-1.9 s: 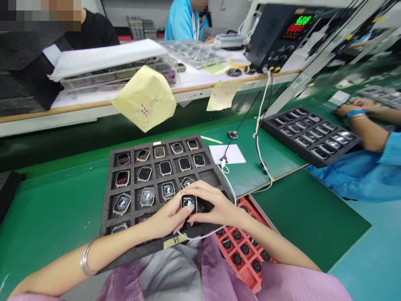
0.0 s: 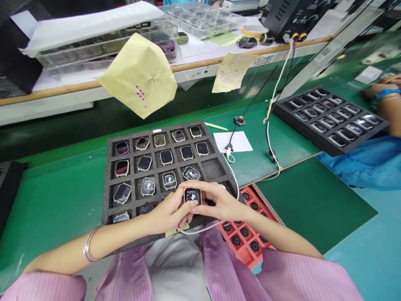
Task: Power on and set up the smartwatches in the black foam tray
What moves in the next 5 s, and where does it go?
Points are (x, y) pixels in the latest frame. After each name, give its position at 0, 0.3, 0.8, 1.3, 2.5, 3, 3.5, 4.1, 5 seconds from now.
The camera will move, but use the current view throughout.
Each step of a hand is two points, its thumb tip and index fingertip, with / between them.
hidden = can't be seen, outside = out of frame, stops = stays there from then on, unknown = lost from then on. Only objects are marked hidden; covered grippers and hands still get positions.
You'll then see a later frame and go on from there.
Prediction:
black charging dock with white cable: (189, 209) (189, 210) (189, 208) (182, 212) (180, 215) (192, 203) (196, 204) (189, 212) (194, 222)
silver smartwatch: (193, 197) (193, 198) (192, 195) (193, 204) (191, 206) (213, 167) stops
silver smartwatch: hidden hidden hidden hidden hidden (221, 197) (224, 196) (196, 208) (198, 216)
left hand: (195, 200)/(196, 195) (195, 202)/(196, 194) (197, 200)/(198, 192) (196, 230)/(199, 214) (193, 221)/(193, 204) (198, 205)/(206, 206) (207, 215)/(206, 200) (204, 211)/(204, 203) (202, 218)/(196, 216)
right hand: (192, 211)/(180, 184) (193, 212)/(180, 184) (193, 209)/(182, 182) (194, 217)/(185, 193) (193, 217)/(181, 201) (222, 194)/(217, 192) (225, 202)/(224, 191) (201, 210)/(196, 199) (199, 224)/(195, 206)

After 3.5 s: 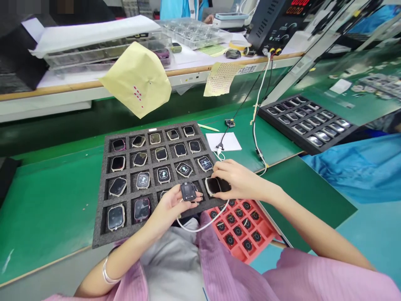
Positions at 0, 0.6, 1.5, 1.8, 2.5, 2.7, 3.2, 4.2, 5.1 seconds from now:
black charging dock with white cable: (188, 191) (182, 199) (186, 209) (186, 208) (172, 198) (168, 197) (160, 203) (162, 207) (150, 199)
silver smartwatch: (214, 186) (190, 194) (189, 201) (190, 199) (201, 191) (204, 189) (212, 184) stops
purple smartwatch: hidden hidden hidden hidden (190, 193) (191, 192) (171, 196) (169, 203) (194, 189)
left hand: (197, 200)/(197, 188) (195, 197)/(195, 191) (193, 204)/(188, 204) (192, 204)/(189, 203) (173, 201)/(174, 207) (167, 198)/(170, 201) (167, 199)/(173, 197) (171, 205)/(169, 201) (150, 199)/(151, 211)
right hand: (214, 193)/(214, 182) (192, 198)/(188, 189) (190, 211)/(187, 194) (189, 209)/(186, 193) (195, 199)/(192, 191) (192, 196)/(190, 188) (171, 204)/(161, 191) (164, 220)/(159, 194) (194, 196)/(187, 181)

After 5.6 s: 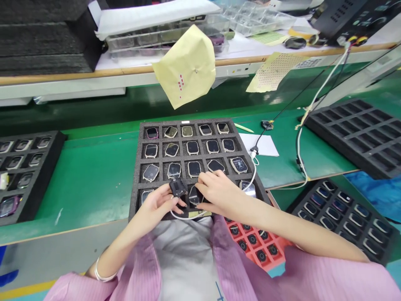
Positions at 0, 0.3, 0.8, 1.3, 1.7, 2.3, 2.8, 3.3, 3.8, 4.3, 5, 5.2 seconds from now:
black charging dock with white cable: (178, 187) (178, 189) (178, 190) (174, 196) (178, 208) (175, 204) (176, 206) (180, 193) (172, 223) (148, 197) (154, 199) (155, 198)
silver smartwatch: (195, 195) (197, 194) (195, 189) (176, 193) (182, 201) (176, 196) (178, 198) (193, 192) hidden hidden hidden hidden
purple smartwatch: (171, 196) (171, 196) (171, 196) (171, 196) (171, 196) (171, 196) (171, 196) (171, 196) (171, 196) (171, 195) (157, 196) (159, 192)
left hand: (181, 196)/(185, 188) (184, 197)/(187, 189) (184, 201)/(187, 192) (182, 197)/(182, 192) (187, 206)/(184, 202) (184, 198)/(182, 197) (185, 201)/(182, 200) (176, 197)/(182, 194) (167, 227)/(177, 229) (147, 200)/(157, 207) (165, 197)/(165, 198) (166, 199)/(167, 195)
right hand: (197, 203)/(200, 193) (201, 201)/(196, 192) (198, 196)/(191, 183) (178, 202)/(171, 188) (180, 215)/(176, 191) (178, 207)/(172, 185) (179, 211)/(174, 188) (193, 204)/(189, 184) (186, 197)/(181, 192) (176, 202)/(178, 192) (167, 199)/(158, 190) (167, 196)/(159, 185)

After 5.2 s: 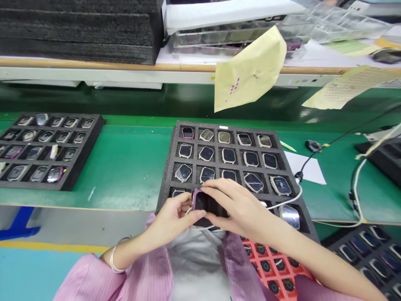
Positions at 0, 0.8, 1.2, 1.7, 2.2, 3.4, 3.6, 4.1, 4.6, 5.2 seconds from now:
black charging dock with white cable: (193, 206) (197, 214) (197, 213) (195, 215) (192, 206) (174, 207) (175, 202) (186, 211) hidden hidden
silver smartwatch: (178, 194) (178, 194) (178, 194) (178, 194) hidden (180, 196) (181, 195) (184, 210) (186, 215) (187, 217)
left hand: (208, 210)/(205, 204) (207, 211)/(203, 210) (206, 211)/(202, 211) (204, 208)/(202, 210) (199, 203)/(199, 204) (176, 222)/(177, 219) (174, 224)/(175, 211) (192, 222)/(191, 210) (193, 220)/(191, 219) (194, 224)/(193, 217)
right hand: (208, 207)/(200, 193) (206, 216)/(198, 197) (202, 221)/(198, 199) (201, 217)/(196, 194) (197, 206)/(192, 188) (178, 204)/(182, 196) (185, 200)/(183, 190) (190, 215)/(181, 204) (190, 226)/(179, 201) (190, 229)/(182, 208)

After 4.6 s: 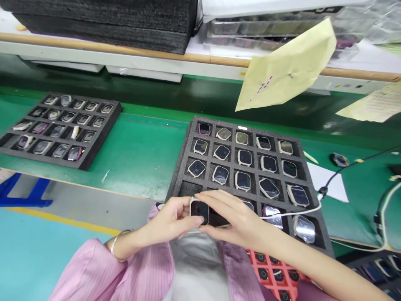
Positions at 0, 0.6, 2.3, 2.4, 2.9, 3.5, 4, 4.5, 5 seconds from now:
purple smartwatch: hidden hidden (230, 186) (230, 186) (226, 185) (261, 185) (249, 180) (253, 184) (253, 186)
silver smartwatch: (200, 212) (200, 213) (204, 179) (204, 179) (210, 180) (213, 175) (214, 179) stops
left hand: (207, 217)/(204, 216) (207, 221)/(206, 214) (193, 185)/(192, 169) (199, 178)/(199, 168) (213, 177)/(209, 179) (228, 179)/(219, 161) (226, 181)/(222, 165) (227, 182)/(225, 169) (225, 183)/(224, 170)

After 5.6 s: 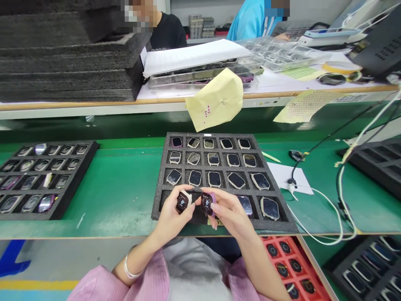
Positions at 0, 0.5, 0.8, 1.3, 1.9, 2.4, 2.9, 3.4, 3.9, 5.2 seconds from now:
left hand: (193, 204)/(192, 188) (194, 204)/(191, 189) (193, 205)/(191, 190) (194, 203)/(190, 188) (184, 199)/(187, 185) (184, 202)/(187, 189) (193, 208)/(190, 195) (196, 207)/(195, 193) (192, 208)/(193, 195) (192, 208)/(192, 194)
right hand: (211, 205)/(203, 189) (215, 201)/(207, 186) (216, 202)/(208, 187) (215, 205)/(205, 189) (211, 198)/(207, 177) (213, 201)/(206, 185) (211, 206)/(205, 192) (215, 205)/(207, 190) stops

